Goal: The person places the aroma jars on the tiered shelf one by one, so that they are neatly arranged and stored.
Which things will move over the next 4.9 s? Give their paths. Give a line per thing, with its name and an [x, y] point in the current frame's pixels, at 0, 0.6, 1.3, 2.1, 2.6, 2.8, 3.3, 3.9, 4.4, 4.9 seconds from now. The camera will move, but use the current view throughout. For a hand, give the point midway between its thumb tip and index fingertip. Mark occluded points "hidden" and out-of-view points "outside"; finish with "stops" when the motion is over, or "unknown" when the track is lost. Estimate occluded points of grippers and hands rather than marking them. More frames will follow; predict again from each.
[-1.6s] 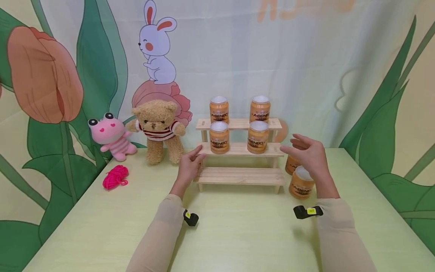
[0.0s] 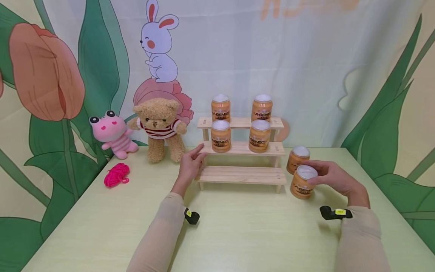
orange aroma jar with white top: [303, 182] [304, 182] [303, 182] [309, 172] [295, 167] [286, 166] [262, 168] [236, 167] [226, 166] [222, 165]
right hand: [297, 170] [297, 173] [296, 172] [302, 163] [288, 157] [279, 156] [256, 159] [230, 159] [221, 157] [217, 158]

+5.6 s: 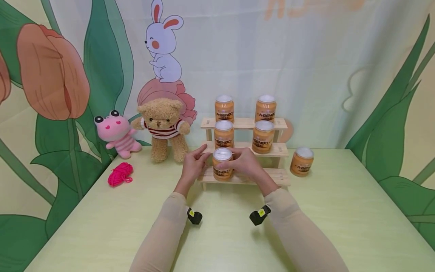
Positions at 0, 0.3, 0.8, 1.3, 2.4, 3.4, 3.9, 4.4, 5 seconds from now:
orange aroma jar with white top: [302, 162] [302, 162] [302, 162] [302, 162] [302, 162] [301, 162] [301, 162] [300, 157] [304, 149]
right hand: [219, 156] [219, 156] [232, 155] [258, 146] [302, 141] [294, 150] [293, 151] [294, 145] [296, 139]

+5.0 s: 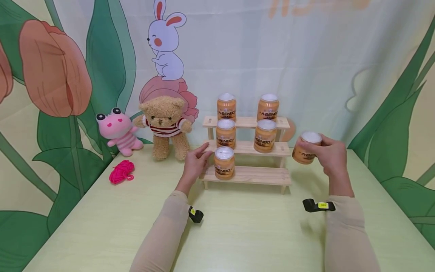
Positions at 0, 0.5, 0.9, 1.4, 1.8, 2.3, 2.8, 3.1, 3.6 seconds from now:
orange aroma jar with white top: [307, 148] [302, 147] [290, 152] [274, 159] [264, 165] stops
left hand: [211, 145] [211, 145] [211, 145] [211, 145] [211, 145] [211, 145] [211, 145] [210, 145] [200, 136]
right hand: [298, 139] [293, 138] [284, 144] [269, 152] [259, 158] [258, 160] [258, 159] [259, 157] [286, 138]

